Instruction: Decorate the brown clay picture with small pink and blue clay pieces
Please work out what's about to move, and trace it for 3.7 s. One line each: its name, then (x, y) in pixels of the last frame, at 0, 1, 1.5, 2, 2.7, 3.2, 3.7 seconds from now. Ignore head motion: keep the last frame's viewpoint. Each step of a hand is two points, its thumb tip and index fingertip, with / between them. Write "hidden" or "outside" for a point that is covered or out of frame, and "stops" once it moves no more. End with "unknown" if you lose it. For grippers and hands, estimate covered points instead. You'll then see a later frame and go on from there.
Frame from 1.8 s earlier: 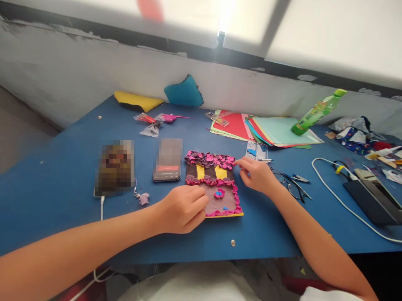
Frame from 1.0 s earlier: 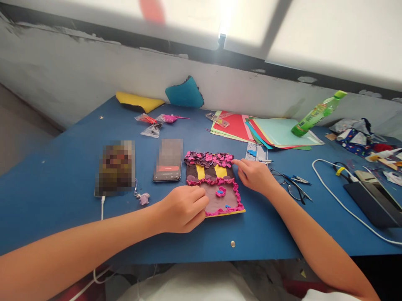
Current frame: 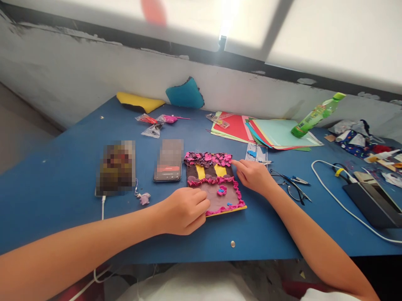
left hand: (205, 207)/(199, 216) (211, 195)/(209, 205) (211, 196)/(208, 209) (214, 198)/(214, 209) (207, 199)/(203, 210) (207, 200)/(198, 215) (212, 191)/(203, 203)
right hand: (238, 168)/(231, 164) (229, 182)/(229, 187) (213, 201)/(217, 202) (216, 204)/(212, 201) (216, 207)/(218, 209) (217, 207)/(215, 206) (219, 205)/(213, 202)

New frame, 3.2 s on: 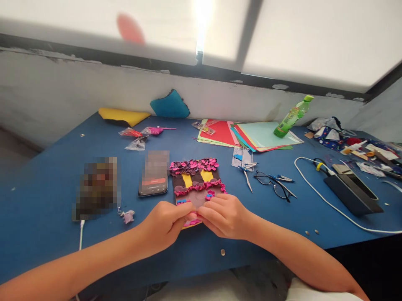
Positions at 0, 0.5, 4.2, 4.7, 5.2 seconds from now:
left hand: (190, 210)/(182, 228) (194, 201)/(187, 214) (192, 222)/(198, 229) (192, 222)/(196, 228) (193, 213)/(198, 214)

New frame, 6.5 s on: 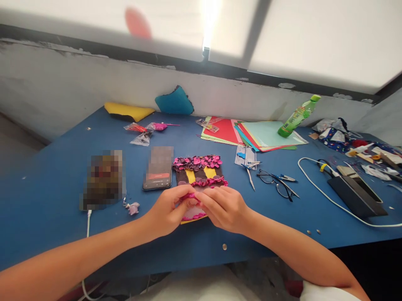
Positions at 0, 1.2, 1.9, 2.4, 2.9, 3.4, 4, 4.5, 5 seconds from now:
lump of pink clay: (191, 197) (197, 197) (200, 210) (201, 207) (203, 209) (201, 200) (197, 200) (191, 211) (196, 203)
left hand: (196, 196)/(193, 207) (199, 192)/(196, 195) (204, 219)/(211, 217) (204, 213)/(209, 218) (205, 215)/(210, 221) (197, 193)/(207, 199) (206, 208)/(209, 200) (208, 219)/(212, 209) (203, 209)/(206, 204)
right hand: (202, 205)/(195, 196) (192, 219)/(216, 215) (189, 224)/(213, 214) (194, 207)/(207, 205) (198, 209)/(209, 210) (194, 211)/(199, 187) (203, 208)/(196, 201) (199, 209)/(188, 204) (199, 210)/(196, 206)

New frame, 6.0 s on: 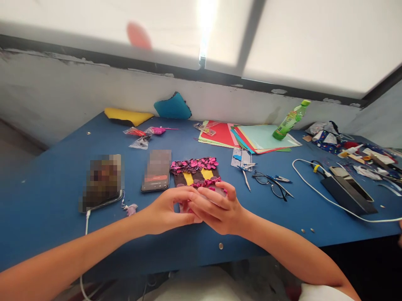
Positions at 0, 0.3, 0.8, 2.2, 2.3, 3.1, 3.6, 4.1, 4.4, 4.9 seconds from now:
lump of pink clay: (188, 206) (193, 199) (195, 195) (191, 203) (190, 205) (187, 202) (185, 198) (187, 200) (183, 191) (190, 199)
left hand: (201, 216)/(200, 215) (199, 204)/(198, 207) (198, 191)/(193, 197) (194, 198)/(178, 217) (196, 203)/(180, 220) (196, 204)/(191, 211) (196, 201)/(191, 207) (196, 203)/(193, 211) (192, 190)/(192, 199) (194, 206)/(181, 220)
right hand: (199, 210)/(191, 209) (202, 205)/(194, 204) (205, 195)/(200, 191) (199, 203)/(197, 200) (198, 206)/(197, 206) (202, 208)/(197, 208) (200, 207)/(204, 206) (202, 208)/(195, 200) (213, 194)/(205, 192) (207, 183)/(217, 191)

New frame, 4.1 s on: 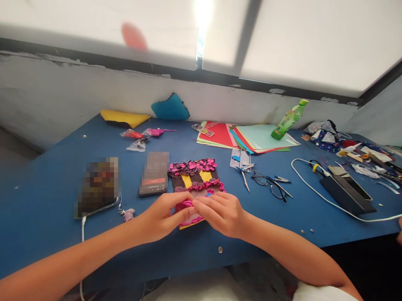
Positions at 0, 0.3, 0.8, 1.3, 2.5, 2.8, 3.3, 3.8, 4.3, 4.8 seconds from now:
brown clay picture with pink decorations: (197, 188) (197, 188) (197, 188) (197, 188) (197, 188) (196, 194) stops
lump of pink clay: (185, 205) (181, 196) (188, 203) hidden hidden hidden hidden hidden hidden (181, 210)
left hand: (195, 207)/(192, 216) (190, 194)/(190, 203) (192, 210)/(179, 225) (194, 210)/(185, 218) (195, 223)/(185, 224) (197, 232)/(189, 227) (197, 237)/(185, 236) (197, 237)/(186, 235) (196, 238)/(183, 238) (190, 212)/(197, 194)
right hand: (200, 213)/(193, 205) (211, 199)/(203, 197) (205, 186)/(215, 194) (210, 181)/(216, 193) (208, 179)/(215, 185) (207, 183)/(205, 173) (199, 187)/(197, 177) (197, 189)/(195, 176) (197, 190)/(195, 176) (196, 204)/(190, 201)

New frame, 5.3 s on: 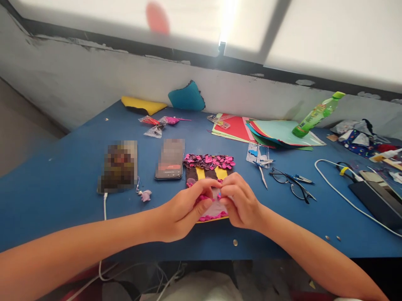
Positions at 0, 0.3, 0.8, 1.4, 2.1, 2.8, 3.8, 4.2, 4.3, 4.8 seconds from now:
lump of pink clay: (203, 198) hidden hidden hidden hidden hidden hidden (198, 192) (197, 189) hidden
left hand: (209, 198)/(221, 186) (211, 203)/(206, 214) (211, 211)/(198, 217) (210, 211)/(198, 217) (210, 214)/(197, 219) (209, 214)/(196, 218) (204, 196)/(209, 197) (196, 186)/(206, 179) (198, 187)/(208, 179) (206, 202)/(204, 213)
right hand: (224, 198)/(220, 200) (233, 168)/(230, 173) (222, 166)/(230, 173) (216, 174)/(221, 171) (210, 167)/(215, 163) (211, 171)/(216, 159) (223, 166)/(211, 167) (202, 199)/(197, 196) (203, 200)/(198, 198) (232, 159)/(232, 170)

